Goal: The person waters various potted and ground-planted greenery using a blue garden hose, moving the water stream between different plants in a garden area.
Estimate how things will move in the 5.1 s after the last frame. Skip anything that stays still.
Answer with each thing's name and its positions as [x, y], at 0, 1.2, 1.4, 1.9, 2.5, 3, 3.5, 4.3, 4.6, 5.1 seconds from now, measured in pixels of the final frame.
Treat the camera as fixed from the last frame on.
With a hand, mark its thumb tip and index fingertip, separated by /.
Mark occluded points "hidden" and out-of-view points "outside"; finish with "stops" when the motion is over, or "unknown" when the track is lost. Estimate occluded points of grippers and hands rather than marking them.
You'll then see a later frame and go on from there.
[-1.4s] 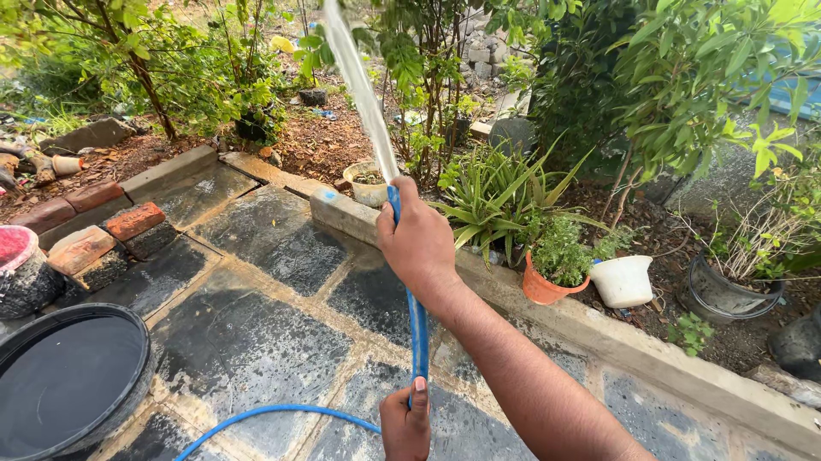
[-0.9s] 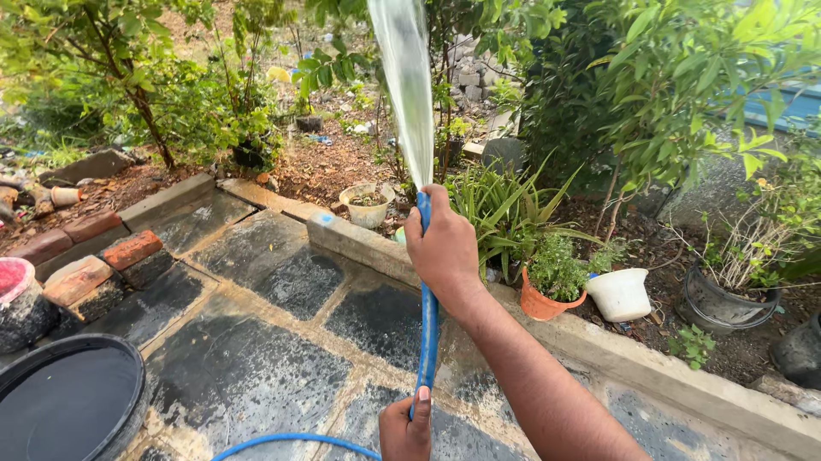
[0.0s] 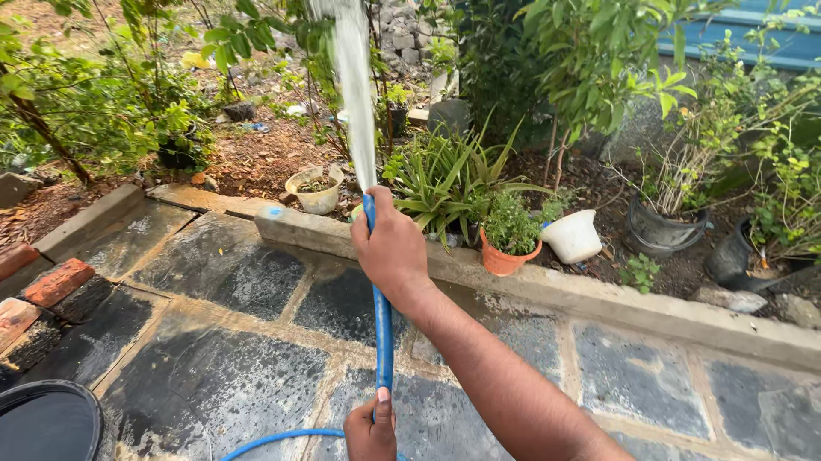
blue garden hose: [385, 333] [391, 343] [394, 341] [394, 328] [430, 299] [480, 278] [488, 283] [466, 330] [462, 329] [445, 333]
left hand: [384, 389]/[389, 423] [389, 397]/[392, 435] [390, 393]/[394, 427] [392, 386]/[398, 414] [426, 356]/[428, 372] [470, 331]/[465, 376] [479, 336]/[471, 377] [465, 380]/[458, 422] [464, 378]/[460, 422] [449, 378]/[448, 425]
right hand: [361, 214]/[371, 193] [374, 236]/[388, 207] [378, 235]/[393, 204] [377, 220]/[392, 190] [416, 181]/[431, 156] [468, 160]/[480, 138] [485, 171]/[495, 153] [452, 236]/[462, 223] [445, 241]/[453, 228] [428, 246]/[436, 230]

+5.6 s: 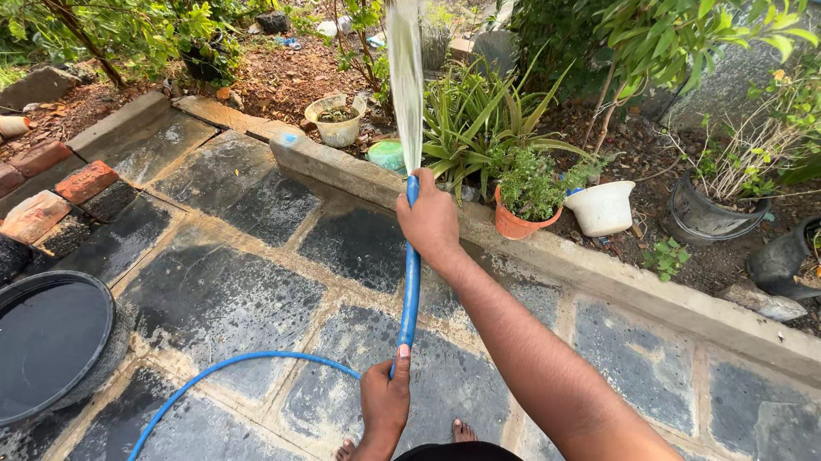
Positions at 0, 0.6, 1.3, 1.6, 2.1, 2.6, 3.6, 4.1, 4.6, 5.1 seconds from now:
blue garden hose: [410, 300] [413, 301] [416, 305] [417, 305] [423, 308] [452, 276] [459, 306] [463, 310] [457, 311] [444, 311]
left hand: [408, 348]/[402, 391] [408, 346]/[398, 391] [409, 351]/[401, 396] [411, 355]/[401, 399] [417, 351]/[406, 396] [439, 319]/[415, 364] [436, 352]/[406, 388] [438, 357]/[414, 394] [432, 359]/[408, 396] [424, 357]/[401, 394]
right hand: [406, 198]/[419, 178] [411, 198]/[424, 180] [417, 205]/[431, 191] [416, 203]/[431, 183] [429, 207]/[442, 193] [479, 159]/[495, 148] [498, 196]/[519, 186] [505, 196]/[526, 186] [495, 202]/[516, 191] [478, 201]/[497, 187]

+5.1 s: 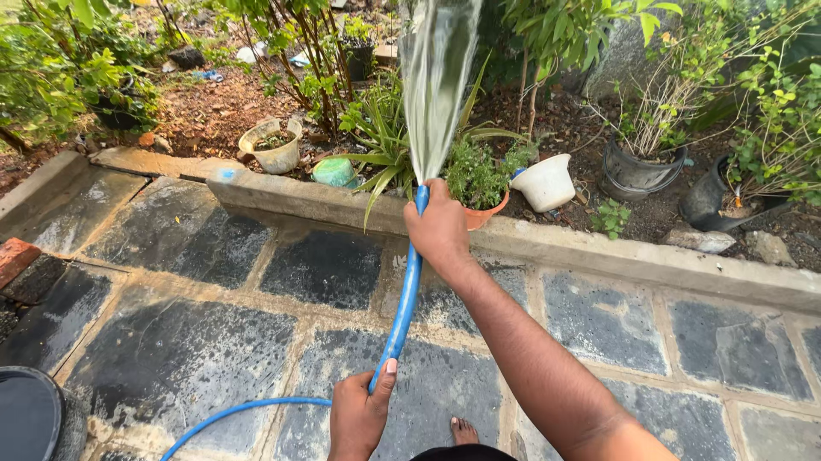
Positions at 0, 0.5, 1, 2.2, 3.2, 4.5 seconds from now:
blue garden hose: [404, 312] [415, 309] [425, 306] [393, 330] [357, 342] [399, 362]
left hand: [395, 362]/[381, 404] [401, 359]/[385, 402] [408, 356]/[394, 398] [369, 378]/[349, 417] [346, 391]/[334, 421] [385, 407]/[372, 422]
right hand: [413, 202]/[428, 185] [432, 197]/[449, 183] [445, 197]/[464, 183] [423, 235]/[446, 226] [375, 225]/[398, 204] [417, 248]/[444, 228]

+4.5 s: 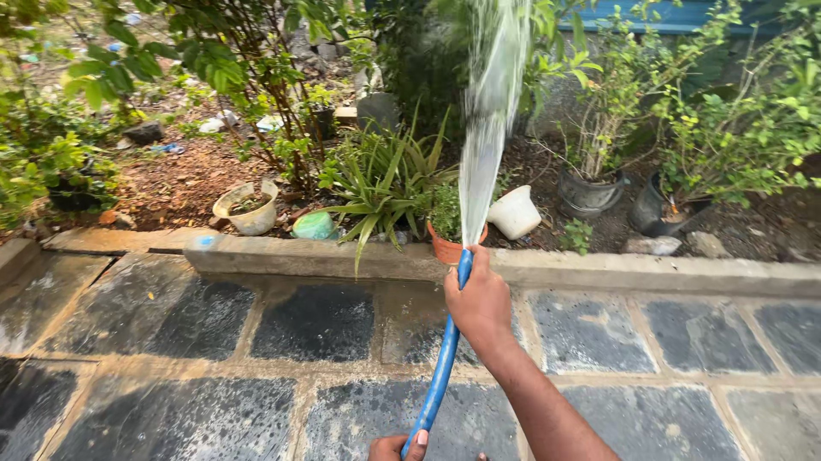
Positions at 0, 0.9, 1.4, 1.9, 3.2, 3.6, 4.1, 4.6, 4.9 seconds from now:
blue garden hose: [439, 382] [466, 376] [495, 393] [493, 402] [388, 413] [386, 409] [398, 411] [418, 404] [426, 396]
left hand: [423, 436]/[411, 455] [446, 422]/[431, 457] [481, 445]/outside [479, 454]/outside outside outside [385, 455]/outside [404, 444]/outside [413, 438]/outside
right hand: [452, 267]/[471, 246] [488, 270]/[504, 254] [513, 292]/[525, 280] [512, 302]/[523, 284] [410, 315]/[413, 309] [409, 312]/[413, 308] [421, 314]/[425, 310] [446, 310]/[450, 305] [457, 302]/[461, 296]

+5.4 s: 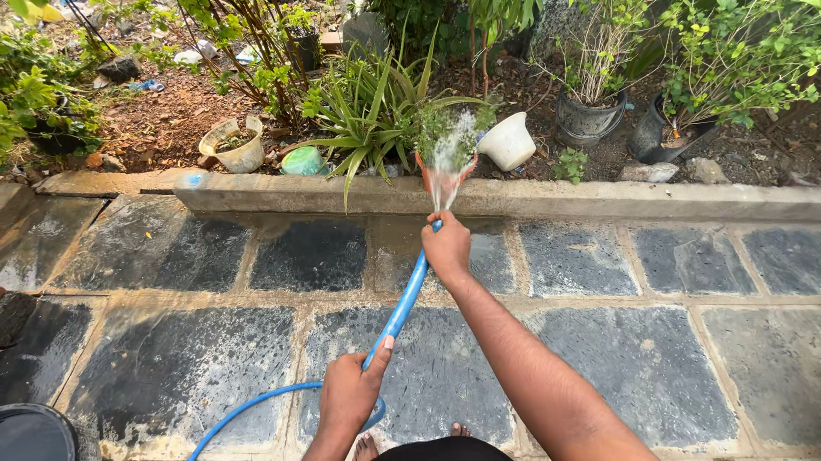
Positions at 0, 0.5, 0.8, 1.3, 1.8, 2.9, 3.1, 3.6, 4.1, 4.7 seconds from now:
blue garden hose: [403, 307] [391, 312] [388, 308] [394, 312] [395, 314] [381, 320] [384, 322] [394, 315] [399, 307] [409, 306]
left hand: [390, 342]/[372, 387] [380, 351]/[365, 395] [378, 350]/[364, 393] [382, 349]/[367, 394] [382, 351]/[365, 396] [369, 360]/[357, 406] [371, 360]/[357, 405] [382, 363]/[372, 387] [389, 353]/[381, 378] [391, 351]/[381, 375]
right hand: [429, 225]/[432, 219] [408, 229]/[414, 220] [406, 219]/[412, 210] [417, 231]/[423, 224] [419, 231]/[425, 226] [401, 234]/[404, 230] [407, 236]/[412, 232] [413, 186]/[418, 177] [421, 178]/[425, 170] [439, 179]/[444, 172]

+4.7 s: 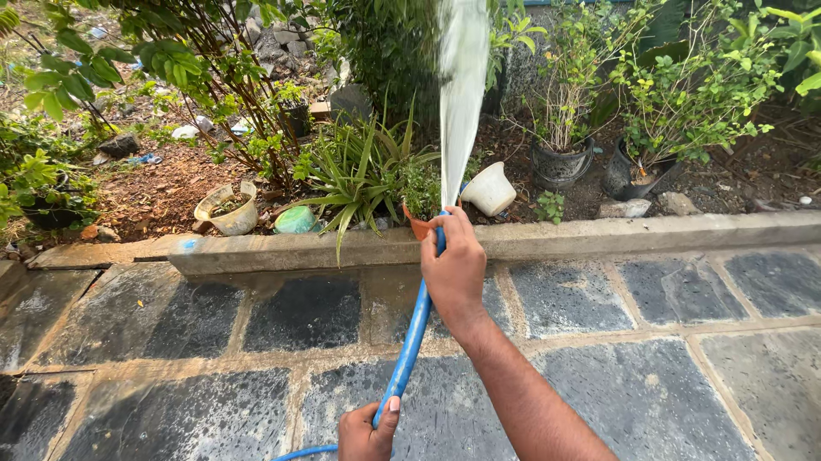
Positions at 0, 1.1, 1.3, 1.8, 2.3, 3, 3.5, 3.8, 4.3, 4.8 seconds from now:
blue garden hose: [409, 352] [388, 361] [393, 361] [407, 361] [421, 357] [421, 357] [413, 351] [409, 347] stops
right hand: [429, 229]/[434, 222] [375, 237]/[378, 222] [381, 236]/[385, 225] [412, 242]/[415, 233] [438, 242]/[443, 233] [438, 240]/[443, 231] [429, 234]/[433, 225] [425, 230]/[430, 221] [420, 250]/[425, 239] [416, 251]/[419, 239]

